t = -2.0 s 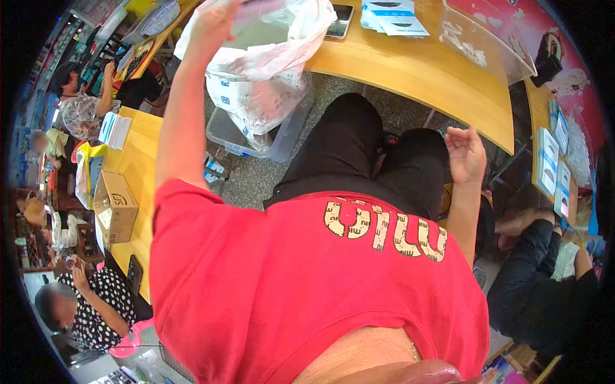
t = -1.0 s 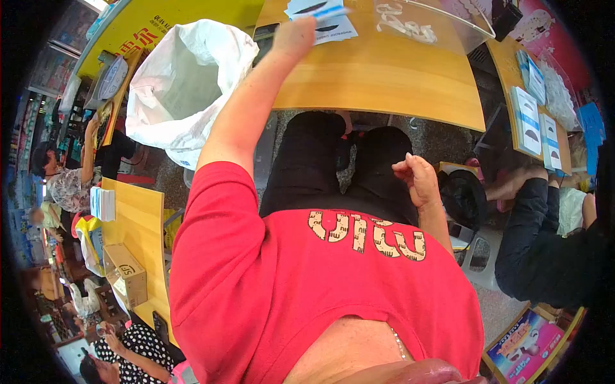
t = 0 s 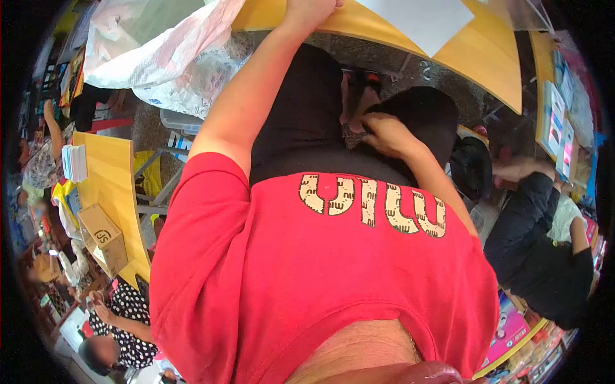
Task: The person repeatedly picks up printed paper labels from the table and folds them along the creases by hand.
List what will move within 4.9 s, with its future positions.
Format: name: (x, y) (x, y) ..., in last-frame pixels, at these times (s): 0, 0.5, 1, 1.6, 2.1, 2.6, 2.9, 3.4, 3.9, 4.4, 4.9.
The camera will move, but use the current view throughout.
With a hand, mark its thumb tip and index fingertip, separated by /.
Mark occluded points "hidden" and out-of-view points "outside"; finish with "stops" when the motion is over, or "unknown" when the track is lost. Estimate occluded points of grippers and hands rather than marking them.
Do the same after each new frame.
printed umbrella paper label: (423, 14) outside outside outside outside outside outside outside outside outside outside
white adhesive backing strip: hidden hidden hidden hidden hidden hidden hidden hidden hidden (365, 4) outside
left hand: outside outside outside outside outside/(357, 1) outside/(364, 5) (357, 5)/(365, 10) (359, 7)/(367, 10) (359, 7)/(366, 10) (359, 6)/(365, 11) (357, 1)/(361, 10)
right hand: (368, 133)/(365, 120) (354, 137)/(353, 133) (350, 107)/(351, 106) (352, 110)/(354, 111) (374, 7)/(373, 1) (371, 3)/(370, 2) (368, 2)/(373, 8) (369, 3)/(372, 8) (370, 3)/(374, 8) (375, 4)/(375, 6) outside

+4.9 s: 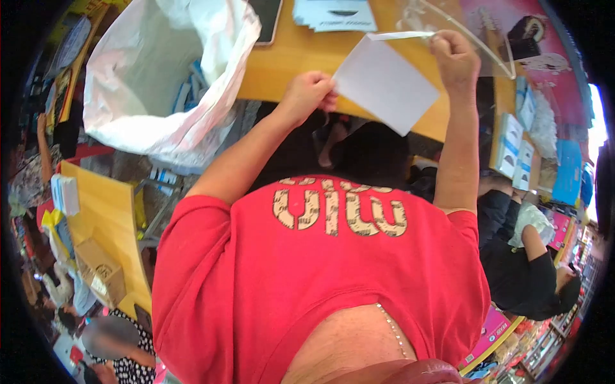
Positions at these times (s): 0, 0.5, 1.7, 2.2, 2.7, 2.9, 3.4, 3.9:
printed umbrella paper label: (386, 84) (376, 72) (372, 128) (378, 117) (382, 111) (380, 110) (383, 112) (386, 114)
left hand: (334, 81)/(336, 88) (330, 79)/(334, 84) (349, 117)/(361, 101) (346, 102)/(354, 104) (351, 107)/(363, 102) (349, 109)/(364, 104) (341, 101)/(363, 99) (359, 118)/(372, 109)
right hand: (438, 39)/(434, 37) (469, 18)/(467, 15) (406, 135)/(400, 132) (411, 137)/(408, 134) (413, 123)/(410, 122) stops

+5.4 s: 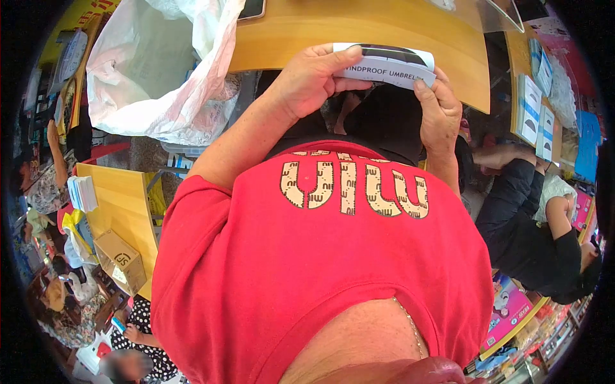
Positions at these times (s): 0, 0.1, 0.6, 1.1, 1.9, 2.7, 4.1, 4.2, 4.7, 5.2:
printed umbrella paper label: hidden hidden hidden hidden hidden hidden outside outside (391, 56) (391, 52)
left hand: (351, 45)/(369, 50) (352, 46)/(368, 52) (348, 45)/(367, 51) (349, 48)/(365, 55) (348, 45)/(368, 51) (358, 64)/(367, 63) outside outside (337, 55)/(345, 60) (344, 60)/(349, 64)
right hand: (419, 83)/(414, 78) (416, 85)/(411, 79) (415, 85)/(409, 81) (415, 82)/(417, 75) (415, 78)/(427, 57) (403, 63)/(412, 48) (422, 69)/(415, 63) (436, 72)/(427, 62) (374, 56)/(369, 52) (353, 63)/(354, 59)

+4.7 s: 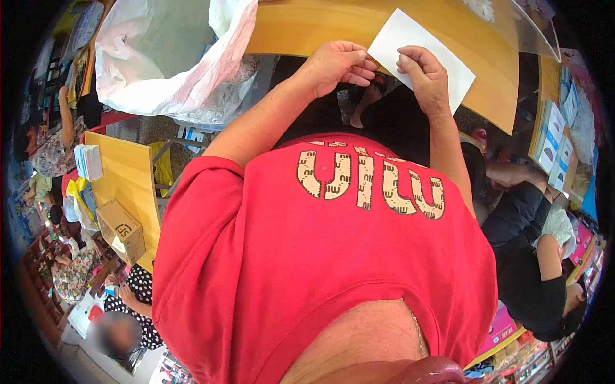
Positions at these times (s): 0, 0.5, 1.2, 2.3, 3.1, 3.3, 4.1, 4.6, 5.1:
printed umbrella paper label: (422, 60) (424, 57) (424, 52) (404, 52) (383, 12) (399, 19) (436, 84) (400, 68) (421, 68)
left hand: (364, 51)/(373, 56) (371, 58)/(376, 61) (372, 65)/(373, 62) (370, 46)/(376, 50) (347, 24)/(358, 24) (373, 35)/(389, 39) (398, 63)/(409, 52) (369, 48)/(379, 52) (390, 67)/(399, 66)
right hand: (404, 58)/(399, 52) (381, 62)/(382, 57) (387, 60)/(387, 61) (429, 28)/(426, 28) (421, 25)/(407, 2) (424, 48)/(413, 27) (462, 96)/(460, 82) (441, 89)/(438, 87) (458, 80)/(459, 73)

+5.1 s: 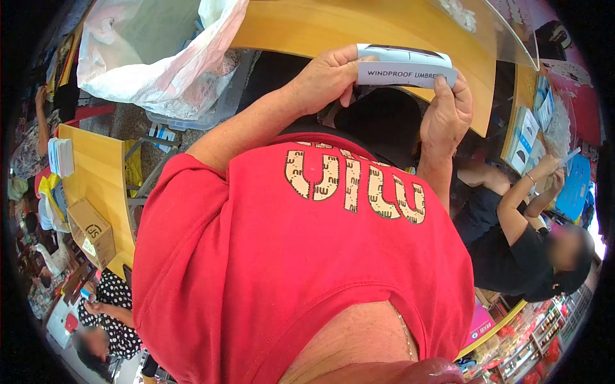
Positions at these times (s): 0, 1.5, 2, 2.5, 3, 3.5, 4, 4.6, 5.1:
printed umbrella paper label: (406, 67) (405, 71) (404, 72) (399, 75) (393, 73) outside hidden hidden hidden
printed umbrella paper label: outside outside outside outside outside outside outside outside (392, 54)
left hand: (376, 64)/(384, 65) (381, 67)/(391, 72) (360, 45)/(385, 56) (369, 58)/(383, 64) (364, 46)/(377, 58) (101, 4)/(108, 17) outside outside (345, 70)/(355, 66)
right hand: (440, 80)/(441, 74) (438, 83)/(438, 83) (437, 84)/(438, 86) (428, 82)/(447, 66) (438, 73)/(437, 62) (481, 64)/(468, 58) (436, 64)/(431, 61) (452, 81)/(446, 68) (374, 62)/(373, 55)

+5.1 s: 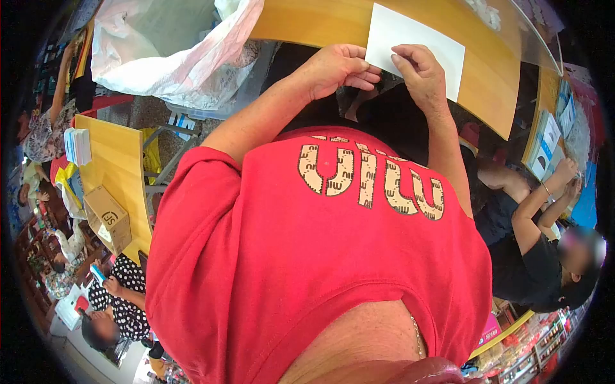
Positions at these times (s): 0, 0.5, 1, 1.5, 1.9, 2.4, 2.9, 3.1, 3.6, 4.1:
printed umbrella paper label: (416, 50) (421, 48) (421, 46) (424, 47) (429, 51) (436, 58) (436, 63) (434, 64) (433, 71) (429, 66)
left hand: (368, 65)/(378, 61) (376, 66)/(387, 64) (375, 64)/(385, 66) (377, 62)/(383, 64) (384, 61)/(390, 66) (381, 60)/(387, 59) (383, 48)/(388, 51) (387, 50)/(391, 52) (387, 49)/(392, 54) (382, 43)/(385, 49)
right hand: (398, 58)/(397, 51) (383, 63)/(386, 59) (385, 59)/(389, 62) (385, 60)/(388, 60) (395, 56)/(395, 59) (391, 59)/(394, 62) (396, 53)/(394, 50) (396, 50)/(396, 47) (405, 53)/(402, 52) (402, 51)/(403, 51)

